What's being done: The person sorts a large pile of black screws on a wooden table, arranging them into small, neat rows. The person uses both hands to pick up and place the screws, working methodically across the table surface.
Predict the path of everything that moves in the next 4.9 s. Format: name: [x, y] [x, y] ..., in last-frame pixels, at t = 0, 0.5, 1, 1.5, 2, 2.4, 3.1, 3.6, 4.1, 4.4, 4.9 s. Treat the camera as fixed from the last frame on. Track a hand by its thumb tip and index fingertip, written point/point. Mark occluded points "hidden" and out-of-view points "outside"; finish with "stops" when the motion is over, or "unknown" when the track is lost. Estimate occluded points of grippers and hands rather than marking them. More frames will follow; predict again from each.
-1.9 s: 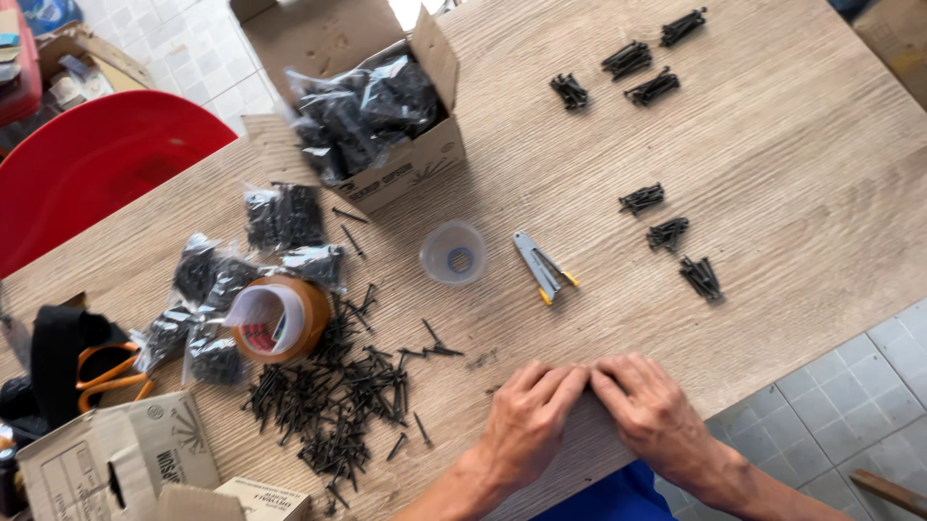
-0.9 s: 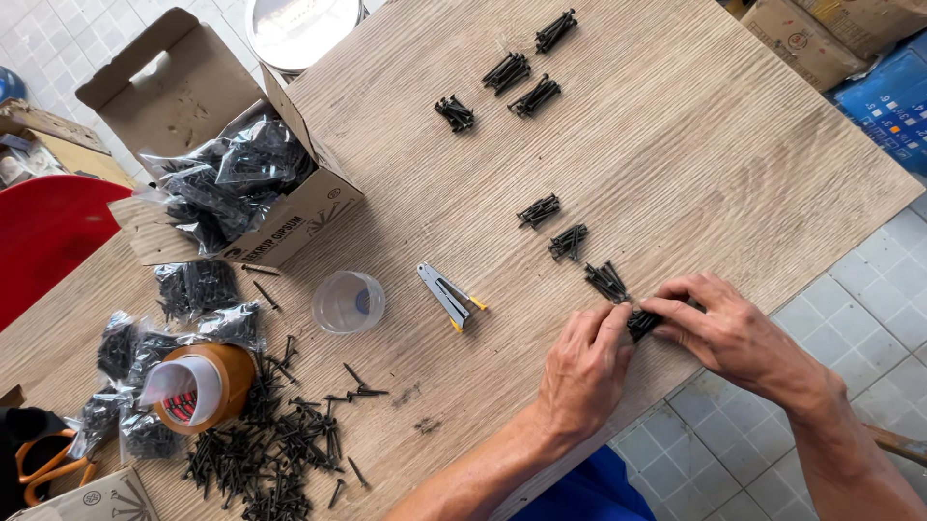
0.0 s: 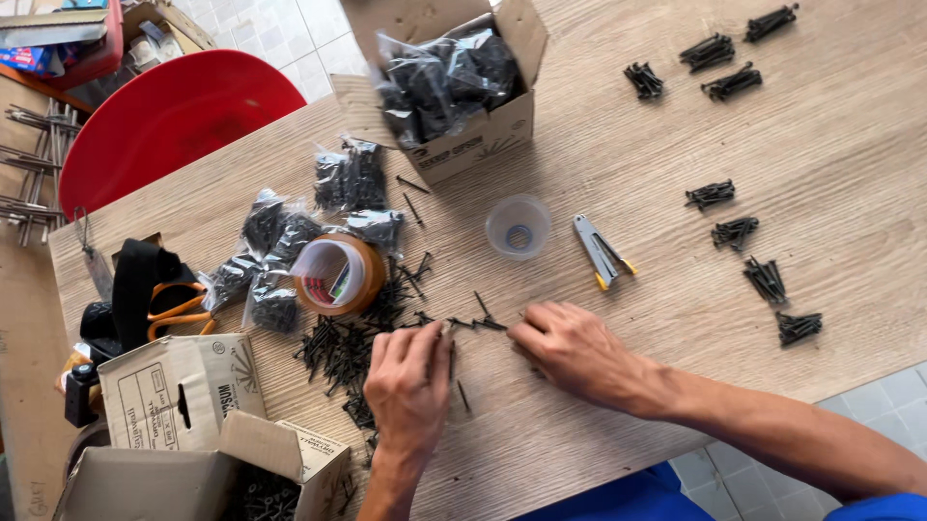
small bunch of black screws: hidden hidden [480, 331] [487, 337] [510, 355] [504, 363] [504, 363] [513, 364] [513, 359] [522, 372] [522, 374]
left hand: [452, 336]/[440, 321] [472, 355]/[477, 333] [467, 341]/[459, 328] [449, 343]/[445, 321] [502, 369]/[509, 355] [497, 373]/[491, 356] [492, 370]/[492, 339] [495, 373]/[508, 337] [497, 373]/[509, 357] [510, 387]/[517, 385] [509, 389]/[516, 388]
right hand: [520, 344]/[526, 342] [492, 324]/[506, 324] [495, 330]/[480, 317] [497, 341]/[491, 339] [489, 326]/[477, 320] [507, 309]/[499, 308] [499, 347]/[510, 338] [509, 341]/[503, 329] [520, 336]/[516, 333] [453, 309]/[448, 297] [430, 284]/[446, 278]

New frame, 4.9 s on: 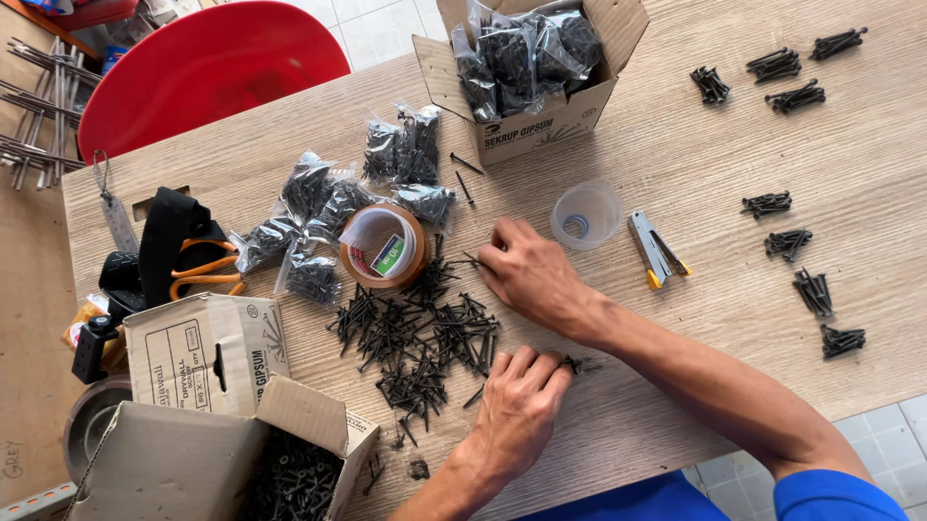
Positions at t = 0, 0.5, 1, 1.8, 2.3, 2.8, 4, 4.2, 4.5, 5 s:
small bunch of black screws: [571, 365] [572, 366] [568, 367] [572, 374] [572, 375] [572, 375] [557, 364] [557, 368] [561, 369] [609, 371]
left hand: [556, 378]/[562, 377] [556, 380]/[563, 379] [558, 380]/[561, 381] [561, 389]/[560, 399] [560, 389]/[563, 397] [561, 385]/[564, 395] [564, 392]/[545, 349] [548, 389]/[535, 356] [543, 373]/[551, 363] [599, 378]/[607, 361]
right hand: [476, 266]/[491, 262] [584, 297]/[549, 281] [554, 332]/[529, 326] [543, 325]/[535, 301] [487, 281]/[504, 278] [540, 289]/[538, 280] [559, 364]/[543, 338] [571, 391]/[548, 346] [563, 380]/[558, 355] [632, 385]/[610, 363]

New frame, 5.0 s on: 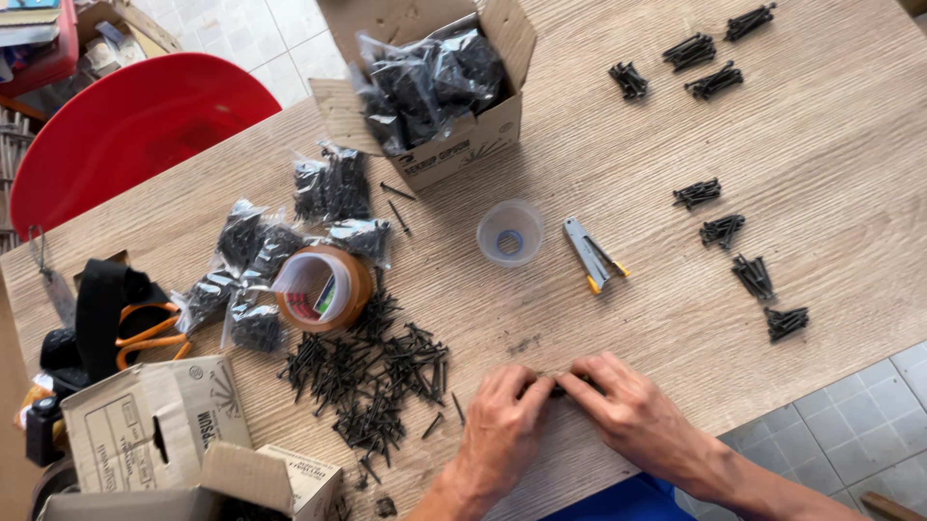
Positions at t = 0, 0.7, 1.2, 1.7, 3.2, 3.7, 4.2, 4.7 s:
small bunch of black screws: [556, 386] [628, 158] [668, 162] stops
small bunch of black screws: hidden hidden hidden hidden hidden [499, 367] [494, 380] [495, 389]
left hand: [548, 394]/[555, 376] [625, 240]/[629, 216] [643, 193]/[664, 164] [633, 202]/[644, 194] [426, 406]/[419, 388] [476, 414]/[460, 421] [492, 393]/[483, 392] [480, 398]/[485, 377]
right hand: [584, 395]/[561, 376] [630, 173]/[641, 164] [672, 157]/[666, 155] [682, 156]/[667, 149] [453, 377]/[427, 376] [508, 364]/[510, 355] [505, 377]/[507, 371] [510, 388]/[503, 385]

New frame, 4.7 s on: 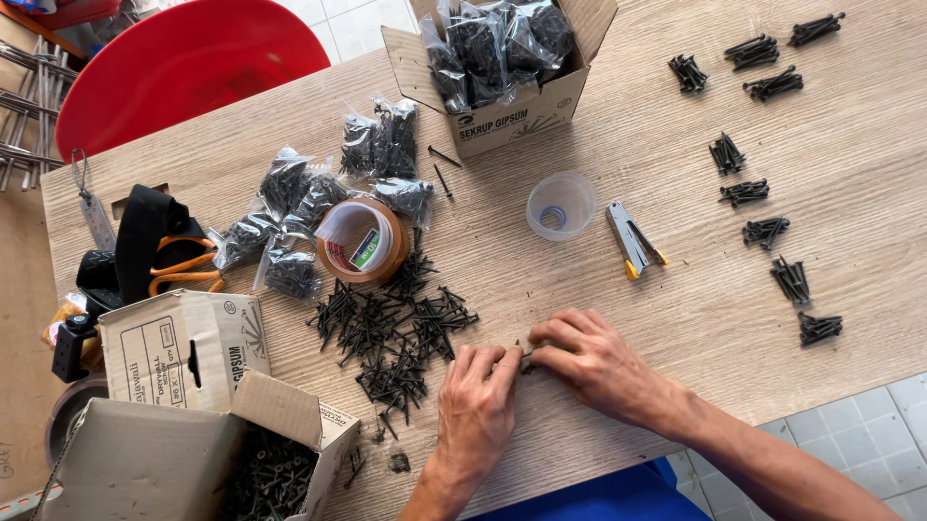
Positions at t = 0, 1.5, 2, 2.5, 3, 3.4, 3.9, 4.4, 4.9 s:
small bunch of black screws: [526, 360] [517, 368] [527, 365] [529, 366] [526, 372] stops
left hand: [509, 367]/[517, 347] [508, 385]/[515, 364] [515, 384]/[525, 359] [511, 387]/[525, 360] [512, 389]/[523, 368] [509, 391]/[521, 369] stops
right hand: [541, 360]/[533, 358] [476, 323]/[484, 316] [539, 317]/[526, 295] [529, 303]/[518, 300] [481, 332]/[488, 312] [489, 335]/[475, 330] [490, 342]/[497, 324] [503, 338]/[508, 318] [499, 340]/[505, 312]

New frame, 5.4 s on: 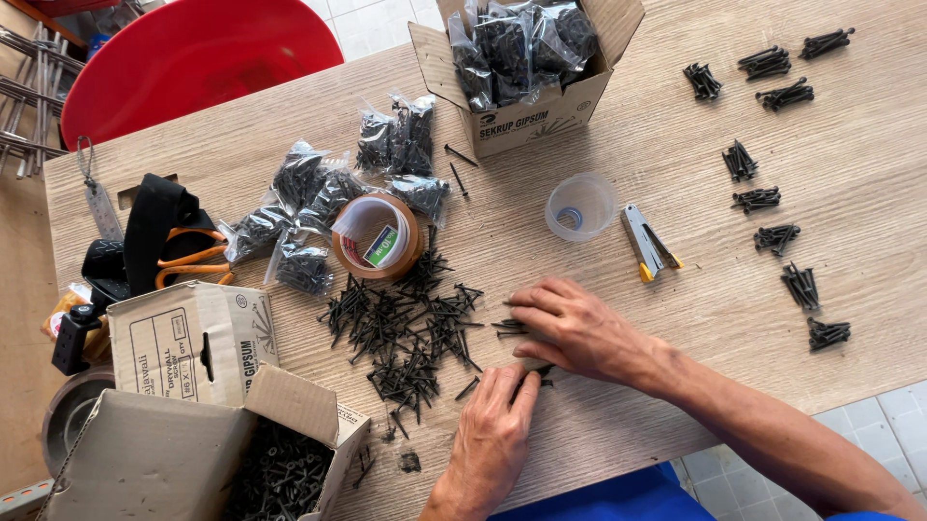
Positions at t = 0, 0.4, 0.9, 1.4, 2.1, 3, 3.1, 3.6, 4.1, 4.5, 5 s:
small bunch of black screws: [540, 373] [537, 372] [529, 371] [550, 378] [698, 282] [671, 175] [670, 173] [688, 177] stops
small bunch of black screws: hidden hidden hidden hidden hidden hidden hidden hidden [475, 307] [550, 343] [554, 343]
left hand: [521, 398]/[535, 372] [514, 398]/[533, 367] [531, 385]/[518, 341] [544, 389]/[548, 356] [629, 398]/[643, 368] [635, 391]/[640, 364] [634, 392]/[638, 363] [524, 368]/[513, 342] [462, 361]/[451, 340] [543, 364]/[536, 332] [511, 355]/[537, 336]
right hand: [514, 351]/[511, 314] [513, 346]/[501, 318] [539, 376]/[529, 358] [567, 382]/[553, 362] [696, 295]/[703, 277] [666, 191]/[660, 163] [665, 191]/[661, 161] [580, 299]/[576, 286] [498, 302]/[485, 298] [565, 349]/[546, 321] [610, 361]/[603, 352]

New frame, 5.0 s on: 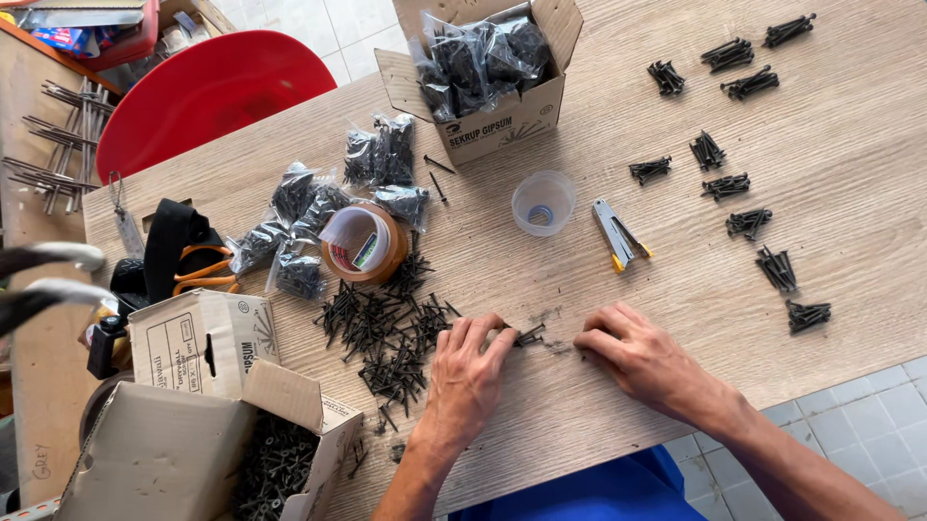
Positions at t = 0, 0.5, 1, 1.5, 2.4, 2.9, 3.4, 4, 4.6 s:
small bunch of black screws: [529, 336] [528, 332] [524, 331] [526, 357] [528, 354] [527, 359] [516, 354] [512, 345] [538, 364]
left hand: [488, 349]/[512, 330] [473, 353]/[498, 336] [484, 344]/[500, 331] [504, 358]/[504, 329] [507, 360]/[510, 329] [522, 368]/[520, 337] [526, 374]/[488, 321] [506, 370]/[503, 330] [517, 386]/[533, 356]
right hand: [584, 351]/[577, 342] [587, 350]/[594, 348] [555, 326]/[563, 324] [553, 332]/[557, 327] [539, 368]/[532, 334] [537, 365]/[527, 343] [539, 376]/[531, 348] [534, 366]/[513, 312] [545, 372]/[535, 352]

